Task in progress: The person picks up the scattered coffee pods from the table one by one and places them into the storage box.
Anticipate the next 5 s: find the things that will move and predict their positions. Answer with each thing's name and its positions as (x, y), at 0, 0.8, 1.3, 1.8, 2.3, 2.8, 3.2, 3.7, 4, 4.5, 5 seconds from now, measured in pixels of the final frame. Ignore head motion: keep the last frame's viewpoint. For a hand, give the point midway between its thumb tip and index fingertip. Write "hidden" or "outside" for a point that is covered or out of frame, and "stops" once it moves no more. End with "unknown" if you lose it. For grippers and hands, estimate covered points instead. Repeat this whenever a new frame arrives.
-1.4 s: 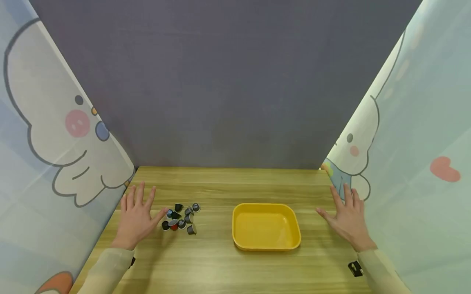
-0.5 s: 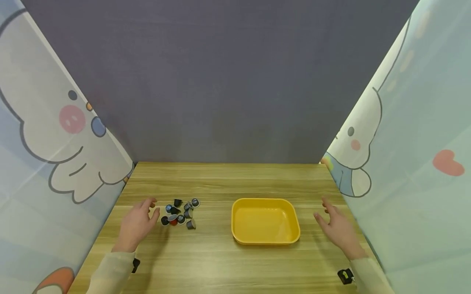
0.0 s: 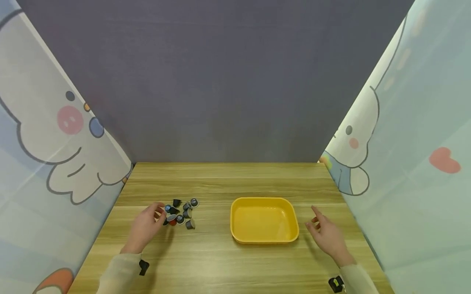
gray coffee pod: (190, 225) (190, 225) (190, 225) (190, 224) (190, 225) (192, 226) (193, 222) (197, 214) (199, 209) (204, 208) (217, 200)
left hand: (161, 214) (175, 221) (184, 224) (188, 229) (190, 230) (191, 230) (192, 226) (195, 217) (197, 213) (202, 211) (216, 203)
right hand: (313, 218) (297, 228) (293, 228) (290, 228) stops

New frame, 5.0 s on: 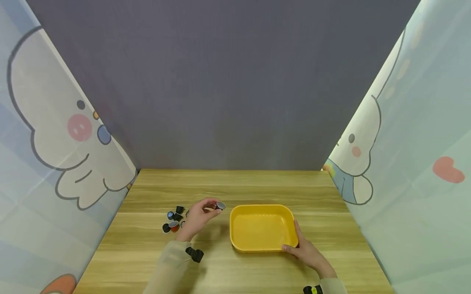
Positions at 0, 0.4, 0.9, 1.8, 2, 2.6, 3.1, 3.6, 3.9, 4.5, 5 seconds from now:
gray coffee pod: (219, 206) (234, 201) (247, 204) (269, 212) (271, 212) (279, 217) (277, 218) (278, 225) stops
left hand: (218, 209) (234, 204) (248, 207) (271, 217) (273, 218) (282, 223) (281, 225) (282, 221) (282, 219) (274, 207) (251, 203)

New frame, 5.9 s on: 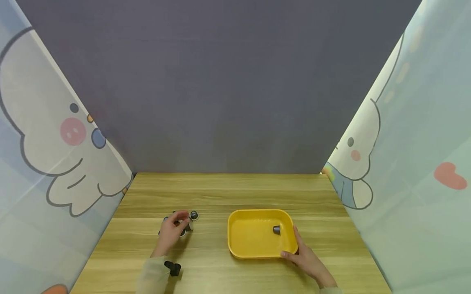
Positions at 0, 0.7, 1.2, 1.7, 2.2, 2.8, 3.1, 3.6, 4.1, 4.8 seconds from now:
black coffee pod: (162, 234) (162, 234) (162, 233) (161, 232) (160, 233) (158, 225) (163, 220) (182, 217) (203, 212) (238, 208)
left hand: (184, 220) (153, 230) (157, 234) (158, 237) (156, 236) (154, 228) (159, 223) (179, 220) (203, 215) (240, 212)

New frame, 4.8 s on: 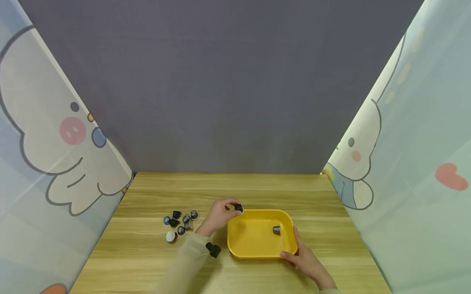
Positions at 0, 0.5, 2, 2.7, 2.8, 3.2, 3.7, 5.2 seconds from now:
black coffee pod: (238, 208) (252, 208) (269, 225) (268, 229) stops
left hand: (241, 212) (255, 213) (272, 230) (272, 230) (273, 230) (273, 224) (259, 210) (174, 226)

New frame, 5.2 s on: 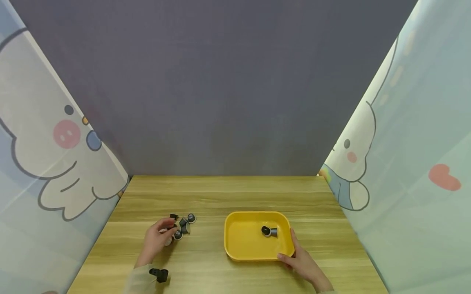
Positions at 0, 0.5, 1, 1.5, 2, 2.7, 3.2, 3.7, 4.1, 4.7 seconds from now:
red coffee pod: (168, 240) (168, 240) (167, 239) (166, 239) (166, 240) (167, 233) (170, 223) (179, 219) (206, 218) (235, 215)
left hand: (171, 229) (169, 238) (168, 240) (167, 242) (166, 242) (165, 234) (169, 223) (178, 220) (207, 221) (239, 218)

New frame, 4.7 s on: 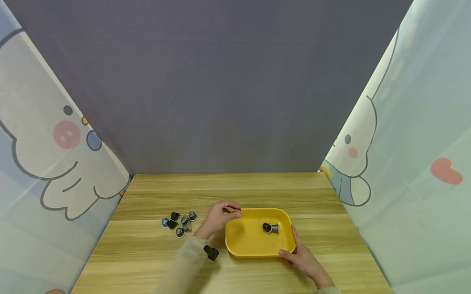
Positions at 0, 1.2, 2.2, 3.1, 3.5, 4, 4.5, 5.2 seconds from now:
red coffee pod: (236, 212) (270, 224) (280, 238) (284, 245) stops
left hand: (240, 216) (275, 231) (284, 247) (284, 245) (283, 237) (274, 226) (241, 213) (189, 213)

